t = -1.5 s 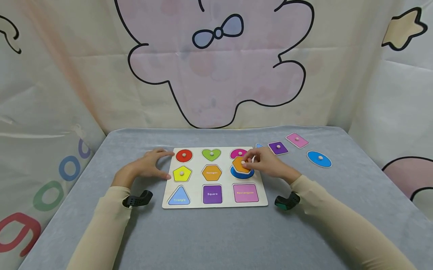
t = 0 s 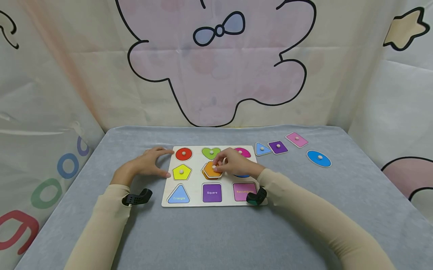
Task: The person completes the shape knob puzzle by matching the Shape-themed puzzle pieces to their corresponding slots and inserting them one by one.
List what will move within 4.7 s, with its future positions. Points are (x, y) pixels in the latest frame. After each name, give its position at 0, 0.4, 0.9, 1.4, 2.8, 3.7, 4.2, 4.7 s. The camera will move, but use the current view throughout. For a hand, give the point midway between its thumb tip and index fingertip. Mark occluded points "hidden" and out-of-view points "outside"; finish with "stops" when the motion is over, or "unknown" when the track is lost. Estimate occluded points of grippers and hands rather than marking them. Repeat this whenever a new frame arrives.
right hand: (216, 169) (214, 171) (213, 172) (213, 172) (230, 162) (260, 151) (281, 146) (303, 146)

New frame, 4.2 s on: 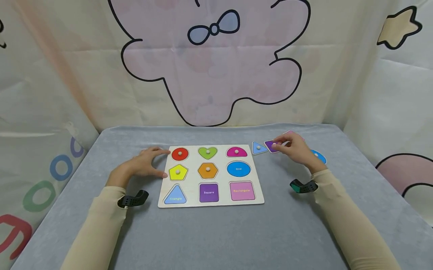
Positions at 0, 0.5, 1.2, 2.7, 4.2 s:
blue oval puzzle piece: (317, 157) (317, 157) (315, 157) (305, 144) (268, 151)
right hand: (277, 145) (299, 144) (318, 153) (310, 144) (273, 152)

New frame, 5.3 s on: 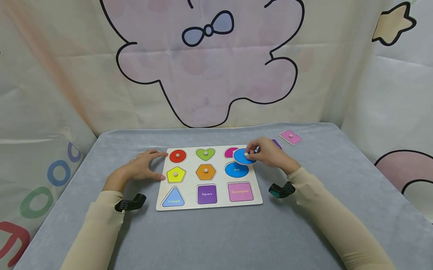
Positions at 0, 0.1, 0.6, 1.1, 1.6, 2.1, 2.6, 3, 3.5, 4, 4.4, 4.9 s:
blue oval puzzle piece: (244, 156) (241, 157) (237, 161) (235, 166) stops
right hand: (249, 157) (247, 156) (242, 160) (240, 166) (240, 168) (239, 170) (239, 170) (239, 168) (246, 156) (255, 147) (258, 147) (260, 149)

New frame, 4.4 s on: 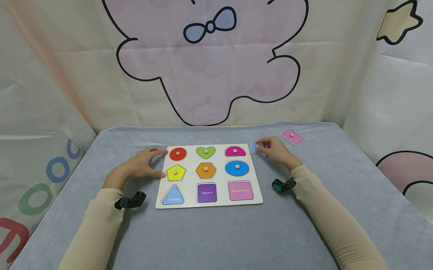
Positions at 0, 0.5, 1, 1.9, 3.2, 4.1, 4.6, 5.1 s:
light blue triangle puzzle piece: (256, 148) (256, 148) (257, 148) (249, 147) (226, 164) (205, 175) (193, 181) (182, 188)
right hand: (259, 146) (261, 148) (262, 147) (255, 148) (230, 166) (210, 177) (197, 184) (186, 190)

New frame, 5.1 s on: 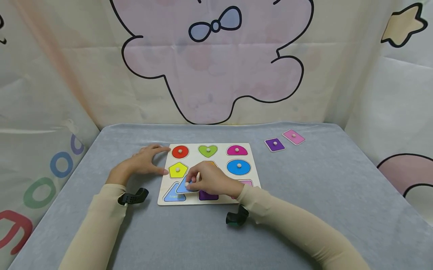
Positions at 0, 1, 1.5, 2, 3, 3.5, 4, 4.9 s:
light blue triangle puzzle piece: (185, 186) (174, 194) stops
right hand: (189, 188) (175, 196) (176, 195) (176, 196) (175, 193) (187, 182) (202, 171) (241, 135)

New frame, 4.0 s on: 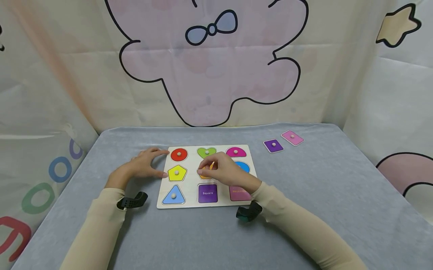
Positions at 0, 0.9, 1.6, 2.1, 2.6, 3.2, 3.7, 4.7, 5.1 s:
purple square puzzle piece: (273, 146) (273, 146) (273, 146) (273, 146) (273, 146) (272, 146) (272, 144) (256, 144) (251, 147)
right hand: (200, 173) (239, 136) (263, 133) (274, 140) (277, 145) (277, 145) (276, 144) (262, 143) (256, 146)

